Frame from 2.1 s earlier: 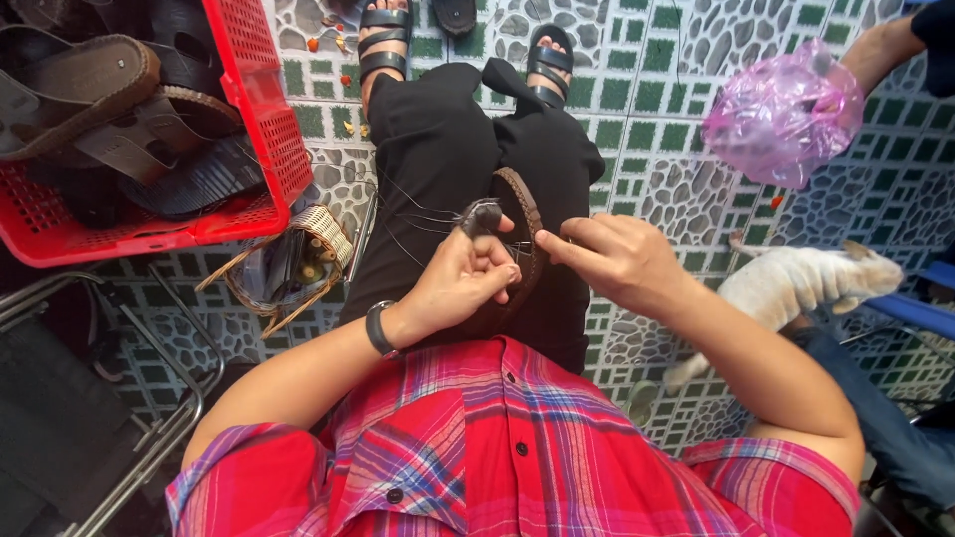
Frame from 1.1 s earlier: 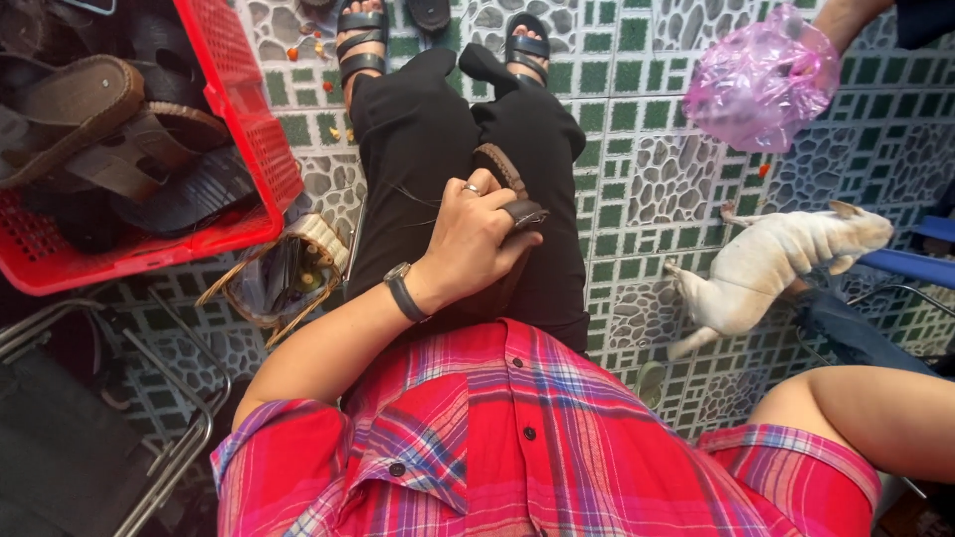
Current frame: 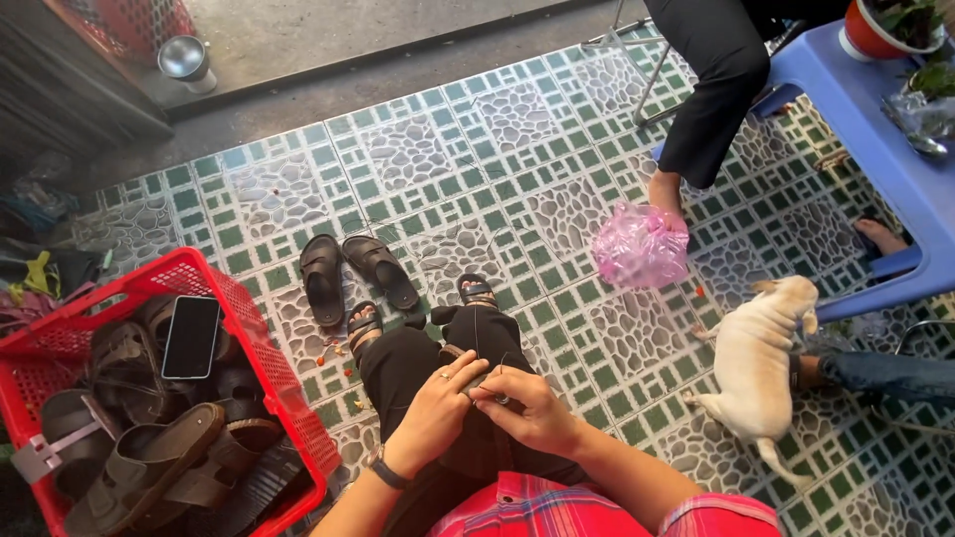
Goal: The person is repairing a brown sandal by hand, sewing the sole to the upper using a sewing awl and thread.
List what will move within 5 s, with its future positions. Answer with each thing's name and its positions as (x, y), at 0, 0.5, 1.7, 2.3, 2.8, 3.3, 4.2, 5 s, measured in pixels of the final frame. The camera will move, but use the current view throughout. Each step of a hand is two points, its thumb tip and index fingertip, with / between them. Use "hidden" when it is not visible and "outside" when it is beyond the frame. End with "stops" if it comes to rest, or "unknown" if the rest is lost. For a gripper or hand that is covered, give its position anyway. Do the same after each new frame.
brown sandal: (477, 391) (473, 411) (466, 428) (450, 418) (457, 421) (448, 424) (437, 421) (449, 413)
sewing awl: (500, 398) (480, 420) (502, 425) (490, 430) (521, 402) (474, 416) (458, 398) (472, 410)
dark sewing thread: hidden hidden hidden hidden hidden (439, 440) hidden (395, 409)
left hand: (460, 400)/(487, 377) (464, 382)/(473, 380) (326, 442)/(316, 398) (455, 402)/(431, 373) (461, 423)/(427, 383) (453, 437)/(424, 391) (439, 423)/(432, 389) (427, 438)/(431, 428)
right hand: (481, 403)/(475, 396) (460, 427)/(454, 421) (483, 437)/(480, 394) (460, 447)/(463, 411) (510, 416)/(504, 396) (475, 420)/(449, 413) (470, 399)/(442, 400) (472, 411)/(462, 399)

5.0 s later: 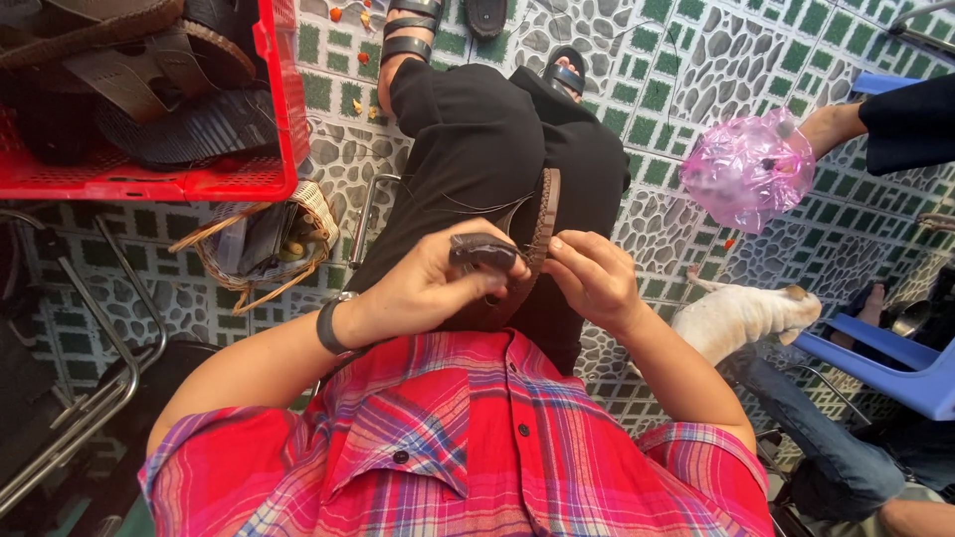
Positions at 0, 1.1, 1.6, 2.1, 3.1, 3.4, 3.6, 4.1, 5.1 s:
brown sandal: (530, 251) (547, 247) (548, 249) (523, 247) (551, 236) (547, 241) (542, 242) (541, 241) (541, 227)
sewing awl: (549, 260) hidden (583, 252) (593, 255) (613, 259) (593, 233) (590, 235) (621, 282) (598, 278)
dark sewing thread: (485, 212) hidden (570, 252) (567, 260) hidden hidden hidden hidden (591, 235)
left hand: (508, 279)/(518, 270) (558, 246)/(566, 201) (567, 264)/(589, 192) (547, 271)/(557, 212) (579, 267)/(570, 165) (557, 245)/(560, 159) (555, 242)/(558, 161) (559, 254)/(552, 166) (565, 257)/(554, 167)
right hand: (545, 258)/(550, 241) (568, 256)/(558, 230) (599, 253)/(592, 211) (863, 365)/(859, 341) (593, 246)/(593, 244) (593, 238)/(593, 231) (584, 238)/(589, 233) (600, 273)/(594, 257) (572, 261)/(567, 245)

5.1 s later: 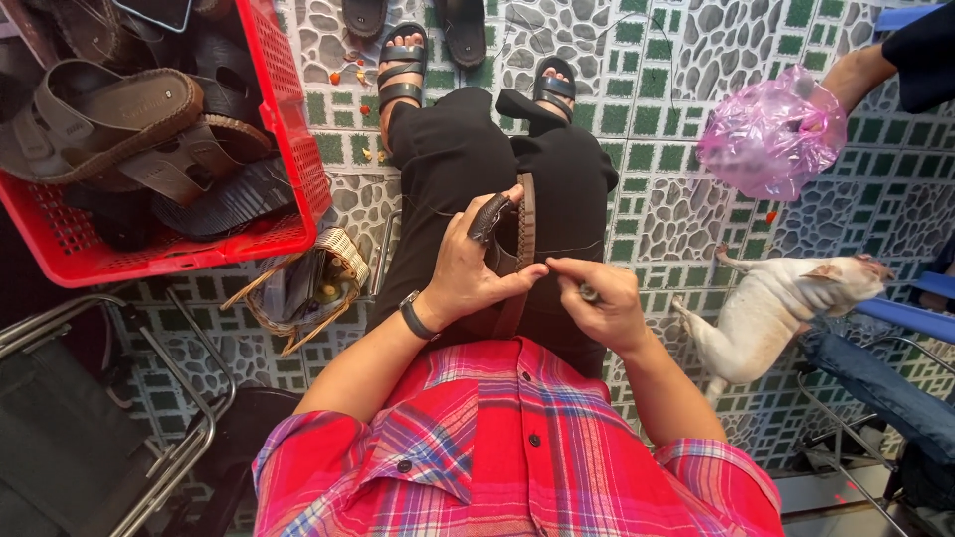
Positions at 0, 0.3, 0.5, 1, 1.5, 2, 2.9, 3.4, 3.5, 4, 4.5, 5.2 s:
brown sandal: (516, 251) (520, 254) (525, 255) (620, 327) (531, 313) (545, 304) (535, 300) (533, 296) (533, 293) (545, 318) (551, 315) (541, 309)
sewing awl: (585, 289) (593, 299) (629, 290) (727, 379) (553, 377) (561, 367) (550, 339) (551, 335) (550, 335) (686, 340) (588, 327) (561, 300)
dark sewing thread: (570, 249) (566, 248) (610, 245) (577, 277) (543, 309) (509, 341) (511, 377) (494, 365) (486, 360) (635, 372) hidden hidden
left hand: (545, 275)/(518, 193) (545, 268)/(521, 208) (527, 258)/(510, 233) (561, 400)/(609, 391) (526, 369)/(539, 343) (544, 349)/(547, 335) (458, 345)/(452, 328) (428, 333)/(416, 322) (416, 328)/(403, 316) (523, 363)/(528, 305) (535, 312)/(537, 267) (532, 306)/(535, 269)
right hand: (558, 277)/(548, 262) (569, 288)/(558, 282) (605, 279)/(604, 263) (766, 384)/(706, 307) (535, 375)/(540, 348) (542, 365)/(549, 344) (535, 339)/(546, 313) (539, 335)/(544, 312) (538, 335)/(544, 311) (655, 318)/(751, 292) (565, 323)/(591, 283) (548, 294)/(554, 279)

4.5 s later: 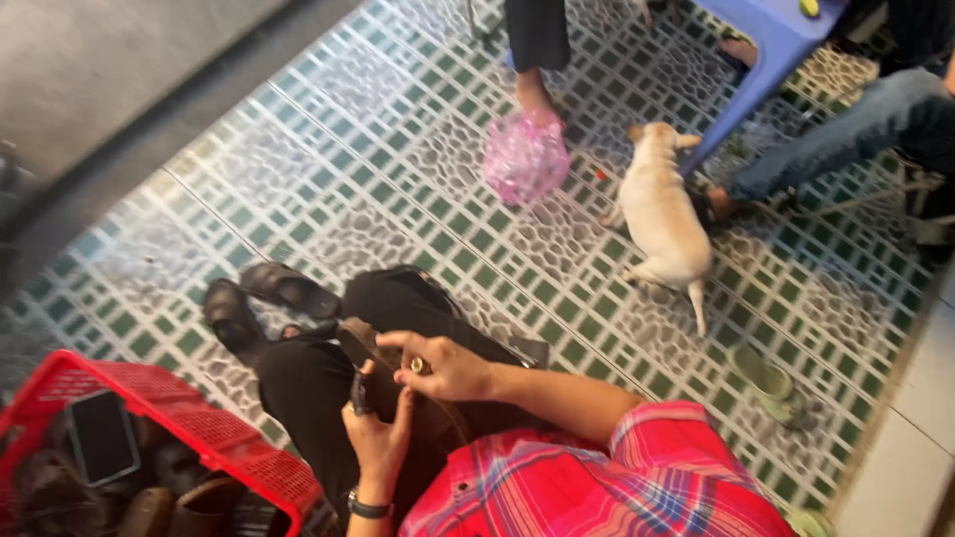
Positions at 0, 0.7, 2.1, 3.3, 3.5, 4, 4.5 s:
sewing awl: (418, 364) (407, 368) (369, 334) (343, 334) (372, 332) (371, 335) (375, 324)
left hand: (406, 392)/(366, 366) (404, 391)/(368, 369) (406, 391)/(375, 369) (408, 393)/(377, 376) (405, 392)/(374, 371) (405, 391)/(376, 370) (388, 379)/(367, 364)
right hand: (400, 377)/(380, 341) (392, 373)/(382, 362) (367, 342)/(354, 326) (334, 353)/(314, 335) (370, 345)/(359, 328) (370, 346)/(360, 329) (370, 337)/(359, 321)

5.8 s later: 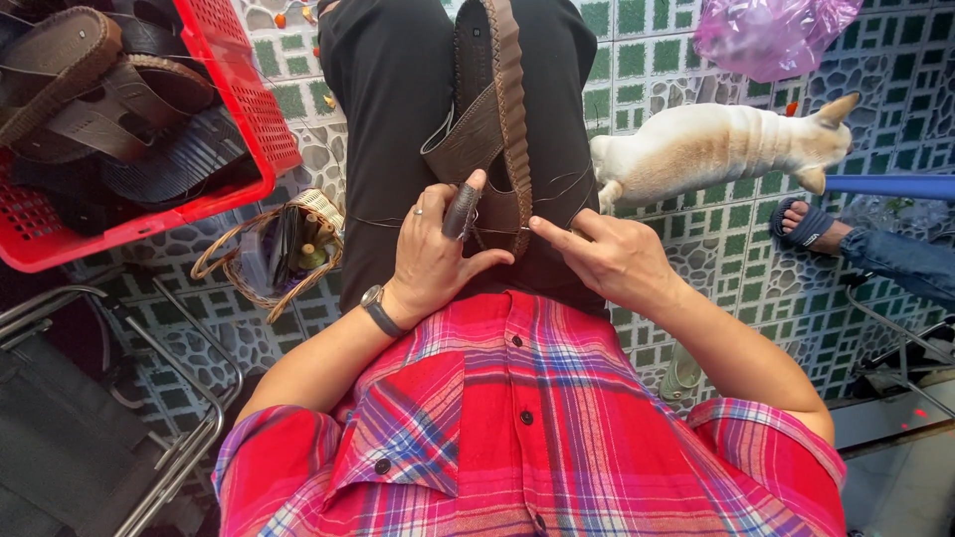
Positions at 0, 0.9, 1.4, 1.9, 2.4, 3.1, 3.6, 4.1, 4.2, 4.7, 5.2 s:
brown sandal: (489, 131) (496, 102) (541, 108) (479, 131) (483, 133) (476, 151) (488, 130) (487, 133) stops
sewing awl: (564, 236) (594, 244) (615, 250) hidden hidden hidden hidden hidden hidden hidden hidden
dark sewing thread: (555, 191) (555, 191) (466, 196) (386, 201) (397, 203) (395, 202) (393, 202) (394, 237) (388, 238) stops
left hand: (514, 256)/(477, 174) (528, 262)/(523, 153) (544, 279)/(540, 222) (502, 267)/(488, 224) (511, 270)/(492, 228) (495, 269)/(480, 258) (497, 271)/(481, 265) (509, 290)/(510, 282) (505, 288)/(505, 273) (505, 258)/(480, 259) (482, 242)/(474, 235)
right hand: (563, 240)/(536, 222) (532, 226)/(532, 203) (592, 249)/(604, 225) (520, 240)/(540, 229) (522, 237)/(533, 219) (521, 241)/(522, 228) (536, 235)/(534, 213) (532, 235)/(530, 215) stops

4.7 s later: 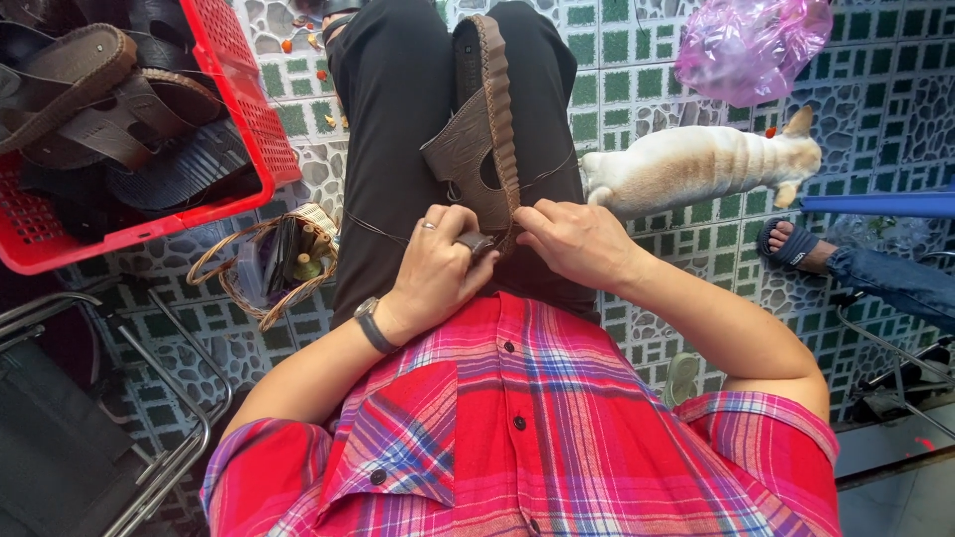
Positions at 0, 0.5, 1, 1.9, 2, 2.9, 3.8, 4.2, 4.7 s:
sewing awl: hidden hidden hidden (564, 244) (561, 259) hidden hidden (538, 214) (509, 208)
dark sewing thread: (380, 230) (382, 241) (398, 242) (383, 231) (381, 233) (421, 246) (510, 253) hidden hidden
left hand: (497, 253)/(473, 254) (476, 243)/(468, 237) (509, 257)/(503, 216) (479, 245)/(469, 249) (465, 247)/(462, 256) (228, 233)/(218, 205) (450, 224)/(454, 256) (488, 249)/(488, 176) (483, 250)/(464, 173)
right hand: (522, 235)/(520, 219) (518, 230)/(523, 218) (565, 237)/(526, 216) (533, 243)/(528, 249) (529, 254)/(518, 257) unknown

